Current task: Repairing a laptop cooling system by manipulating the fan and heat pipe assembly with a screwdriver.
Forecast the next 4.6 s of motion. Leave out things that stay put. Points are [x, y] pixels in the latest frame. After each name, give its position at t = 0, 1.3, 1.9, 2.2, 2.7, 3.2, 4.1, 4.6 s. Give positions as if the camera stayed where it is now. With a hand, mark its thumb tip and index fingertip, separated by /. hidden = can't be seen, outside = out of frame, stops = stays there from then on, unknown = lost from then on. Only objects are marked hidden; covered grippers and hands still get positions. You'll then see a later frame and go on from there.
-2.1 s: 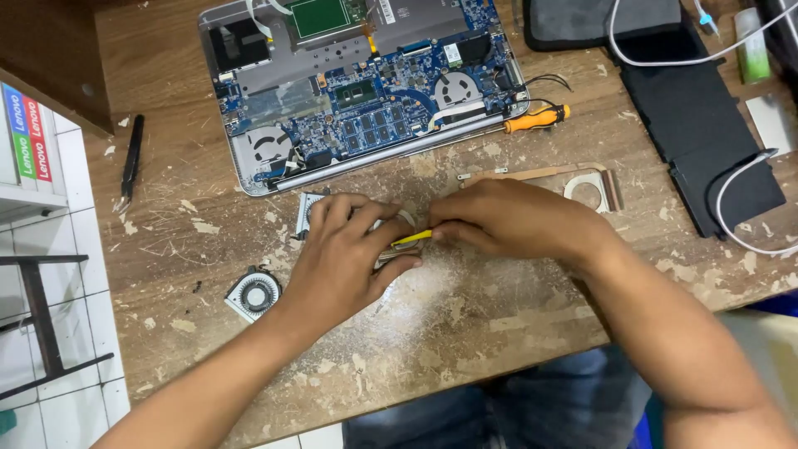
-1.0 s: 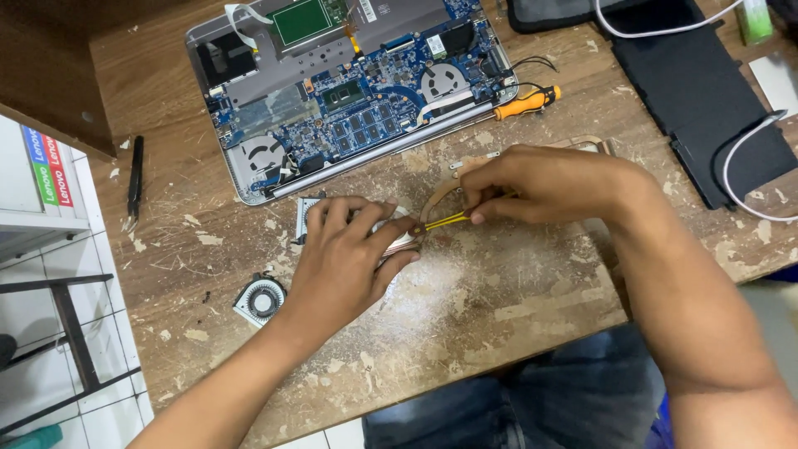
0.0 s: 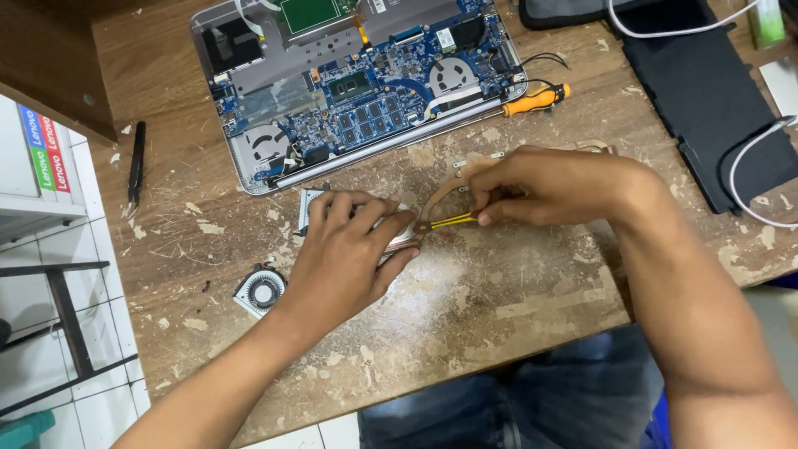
copper and black heat pipe assembly: [476, 170] [469, 150] [471, 149] [470, 150] [470, 149] [469, 151] [439, 222] [433, 227]
yellow and red toothbrush: [470, 217] [482, 273] [477, 267] [478, 260] [485, 239] [480, 235] [489, 177] [459, 194]
left hand: [417, 256]/[412, 216] [424, 245]/[410, 202] [424, 247]/[410, 200] [424, 246]/[414, 201] [420, 249]/[415, 222] [417, 255]/[420, 231] [415, 276]/[395, 258] [411, 257]/[407, 214]
right hand: [483, 220]/[493, 227] [464, 272]/[488, 279] [460, 266]/[492, 275] [462, 258]/[496, 274] [468, 239]/[502, 249] [463, 235]/[499, 245] [471, 184]/[498, 191] [444, 206]/[463, 199]

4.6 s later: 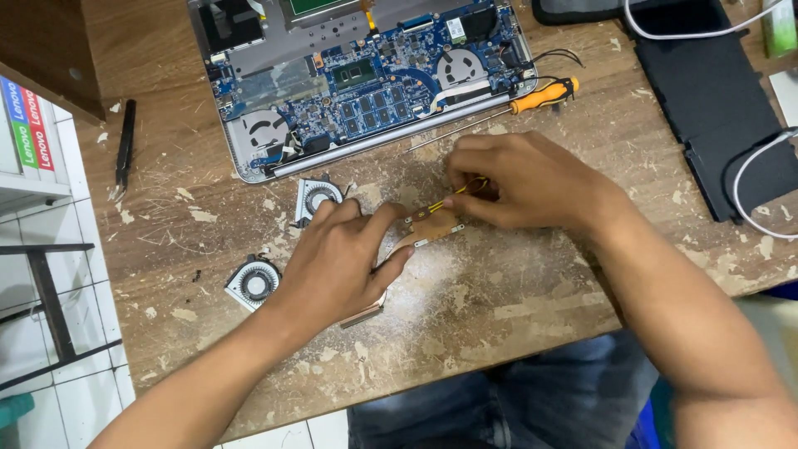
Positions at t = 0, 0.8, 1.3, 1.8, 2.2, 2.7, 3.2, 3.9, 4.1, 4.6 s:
copper and black heat pipe assembly: [435, 224] [429, 215] [430, 216] [430, 216] [428, 217] [429, 218] [425, 217] stops
left hand: [412, 254]/[410, 210] [391, 229]/[400, 196] unknown
right hand: [448, 203]/[468, 197] [454, 210]/[464, 199] [454, 199]/[466, 185] [456, 196]/[468, 190] [457, 194]/[466, 187] [449, 197]/[460, 187] [452, 190]/[460, 183] [444, 196]/[454, 188] [450, 190]/[463, 182] [444, 195]/[465, 190]

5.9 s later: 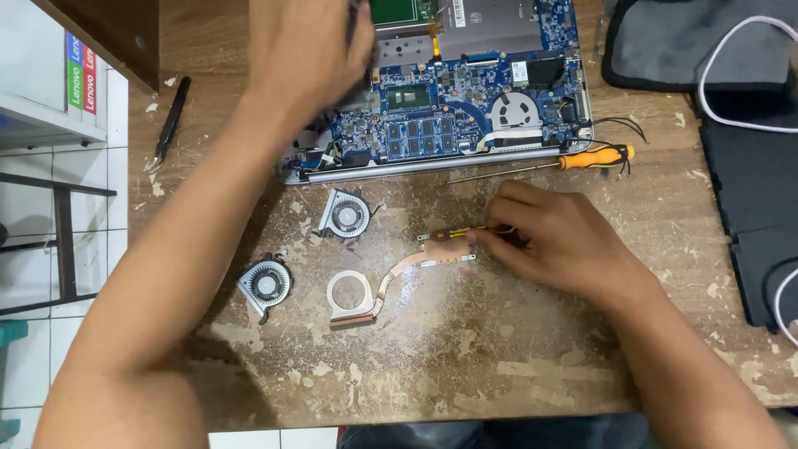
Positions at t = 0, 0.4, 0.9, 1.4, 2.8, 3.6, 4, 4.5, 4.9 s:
yellow and red toothbrush: [481, 229] [483, 228] [480, 227] [471, 230] [509, 237] [487, 257] [515, 254] [529, 240] [541, 227]
left hand: [365, 7]/outside [438, 289]/[434, 232] [427, 278]/[429, 225] [428, 275]/[431, 220] [417, 267]/[438, 233] [419, 268]/[442, 240] [419, 273]/[444, 239] [429, 279]/[444, 243] [433, 277]/[442, 243]
right hand: [476, 236]/[490, 234] [476, 234]/[496, 234] [475, 232]/[495, 233] [462, 233]/[486, 238] [501, 243]/[518, 247] [476, 266]/[495, 268] [512, 263]/[529, 260] [536, 253]/[541, 243] [542, 237]/[559, 225]

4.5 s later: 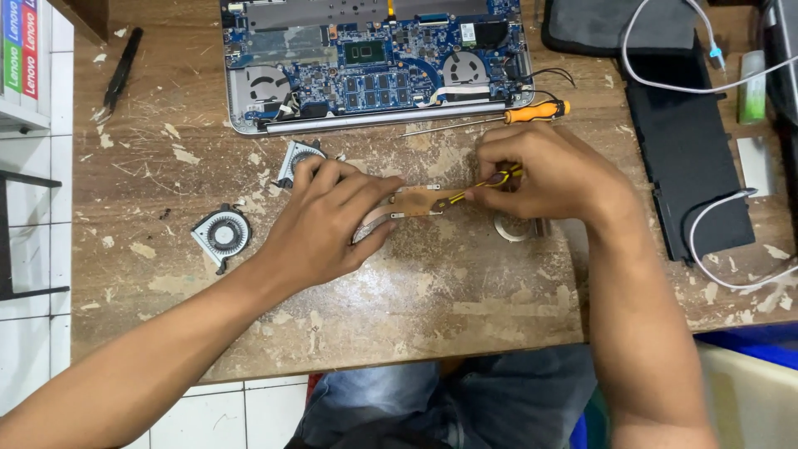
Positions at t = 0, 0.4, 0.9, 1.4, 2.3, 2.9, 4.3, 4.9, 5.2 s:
yellow and red toothbrush: [481, 186] [491, 172] [501, 164] [493, 171] [519, 173] [544, 177] [541, 173] [529, 185] [524, 193]
left hand: [389, 223]/[402, 185] [392, 221]/[400, 186] [392, 222]/[399, 190] [378, 239]/[414, 211] [397, 251]/[422, 221] [400, 249]/[440, 204] [430, 222]/[436, 205] stops
right hand: [488, 198]/[492, 188] [492, 182]/[507, 169] [495, 177]/[511, 165] [483, 187]/[505, 182] [524, 162]/[571, 165] [546, 175]/[597, 171] [545, 170]/[596, 161] [533, 183]/[579, 173] [525, 194]/[574, 177]

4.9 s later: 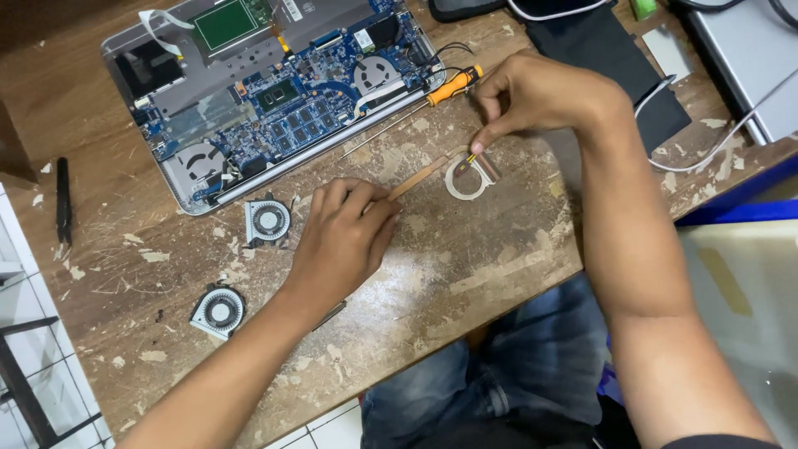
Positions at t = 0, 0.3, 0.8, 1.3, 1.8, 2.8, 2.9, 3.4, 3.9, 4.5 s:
copper and black heat pipe assembly: [370, 210] [372, 209] [375, 209] [395, 205] [391, 206] [382, 219] stops
yellow and red toothbrush: [475, 153] [473, 163] [473, 182] [477, 187] [486, 184] [461, 163] [461, 165] [456, 169] [468, 159] [456, 166]
left hand: [398, 222]/[396, 206] [398, 222]/[396, 209] [399, 220]/[393, 211] [441, 248]/[455, 195] [441, 246]/[453, 193] [434, 248]/[445, 204] [434, 247]/[446, 203] [436, 249]/[446, 203] [432, 252]/[443, 206] [431, 254]/[444, 206]
right hand: [478, 151]/[513, 126] [475, 163]/[510, 131] [472, 179]/[507, 142] [479, 184]/[508, 141] [487, 178]/[519, 138] [464, 157]/[498, 133] [462, 159]/[496, 135] [458, 161]/[494, 140] [472, 154]/[508, 126] [458, 158]/[494, 137]

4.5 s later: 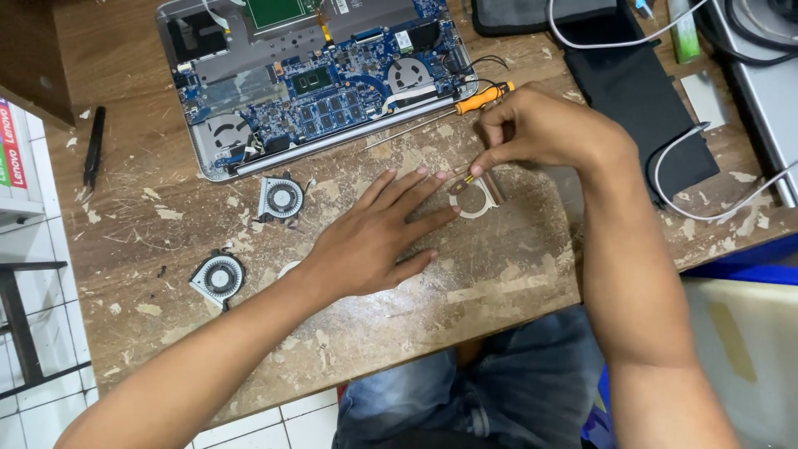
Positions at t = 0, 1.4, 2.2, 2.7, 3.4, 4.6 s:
copper and black heat pipe assembly: [387, 213] [373, 209] [405, 247] [404, 266] [380, 294] [380, 296]
yellow and red toothbrush: [474, 176] [473, 140] [484, 128] [478, 146] [445, 158] [454, 158]
left hand: [435, 257]/[455, 213] [371, 231]/[352, 214] [394, 274]/[398, 232] [405, 300]/[387, 266] [408, 230]/[393, 186] [417, 230]/[403, 177]
right hand: [477, 169]/[516, 153] [450, 181]/[436, 160] [462, 145]/[459, 136] [462, 159]/[468, 155] [436, 174]/[435, 166] [442, 171]/[467, 161]

